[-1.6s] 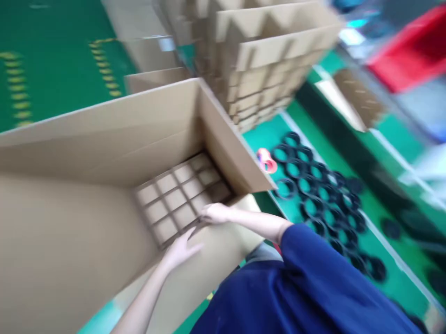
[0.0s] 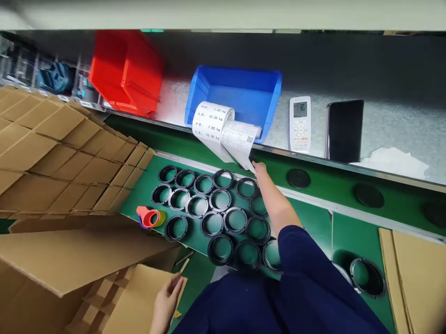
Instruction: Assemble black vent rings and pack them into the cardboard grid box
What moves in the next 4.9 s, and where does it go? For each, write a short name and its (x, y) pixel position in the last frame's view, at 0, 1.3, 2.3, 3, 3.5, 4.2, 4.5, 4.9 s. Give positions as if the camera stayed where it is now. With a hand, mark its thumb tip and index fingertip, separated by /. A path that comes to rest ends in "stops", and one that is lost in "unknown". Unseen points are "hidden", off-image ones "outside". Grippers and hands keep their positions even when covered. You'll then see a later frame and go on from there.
black round louvered vent: hidden (296, 279) (304, 248) (308, 232) (308, 228) stops
black round louvered vent: (298, 177) (298, 177) (298, 177) (298, 177) (298, 177) (277, 247) (276, 254) (268, 258)
left hand: (185, 280)/(182, 278) (273, 242)/(294, 249) (282, 237)/(288, 243) (258, 240)/(262, 236) (258, 219)/(263, 216) (263, 229)/(281, 226) (259, 235)/(281, 232) (259, 240)/(276, 245)

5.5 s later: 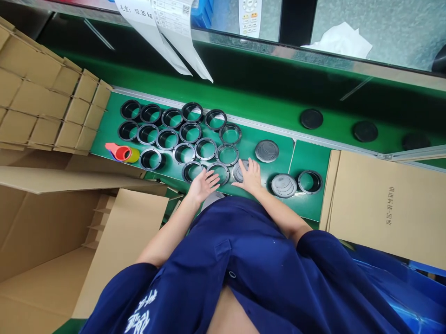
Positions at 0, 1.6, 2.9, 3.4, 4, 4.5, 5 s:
black round louvered vent: (266, 150) (156, 193) (109, 223) hidden hidden (98, 225) (98, 225)
black round louvered vent: (242, 171) (38, 266) (87, 245) hidden hidden (93, 242) (93, 242)
black round louvered vent: (283, 186) (283, 186) (283, 186) (283, 186) (280, 183) (262, 170) (216, 198)
black plastic mounting ring: (266, 153) (143, 200) (99, 227) hidden hidden hidden hidden
black plastic mounting ring: (242, 173) (87, 241) (108, 237) hidden hidden hidden hidden
black plastic mounting ring: hidden hidden hidden hidden (277, 184) (261, 171) (264, 170)
left hand: (205, 168)/(214, 171) (86, 248)/(48, 248) (108, 235)/(101, 237) unknown
right hand: (233, 183)/(240, 161) (159, 210)/(124, 186) (108, 231)/(105, 225) (102, 230)/(105, 226) (274, 198)/(283, 170) (253, 179)/(272, 159) (223, 202)/(224, 184)

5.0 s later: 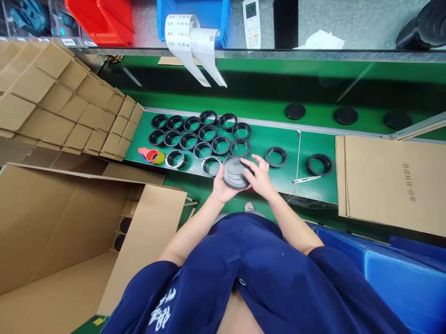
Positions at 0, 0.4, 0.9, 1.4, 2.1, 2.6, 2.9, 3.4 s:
black round louvered vent: (236, 173) (239, 179) (244, 185) (268, 158) (273, 153) stops
black round louvered vent: (295, 111) (295, 111) (295, 111) (295, 111) (295, 111) (275, 104) (221, 143) (226, 164)
left hand: (223, 164)/(240, 162) (216, 166)/(240, 165) (219, 169)/(244, 169) (234, 170)/(242, 173) (205, 195)/(209, 196) (204, 201)/(199, 199) (210, 154)/(218, 151) (212, 161)/(225, 155)
right hand: (242, 173)/(241, 162) (246, 173)/(237, 174) (260, 174)/(243, 171) (256, 171)/(265, 149) (271, 138)/(274, 133) (274, 110)/(272, 110) (226, 155)/(228, 161) (235, 159)/(228, 156)

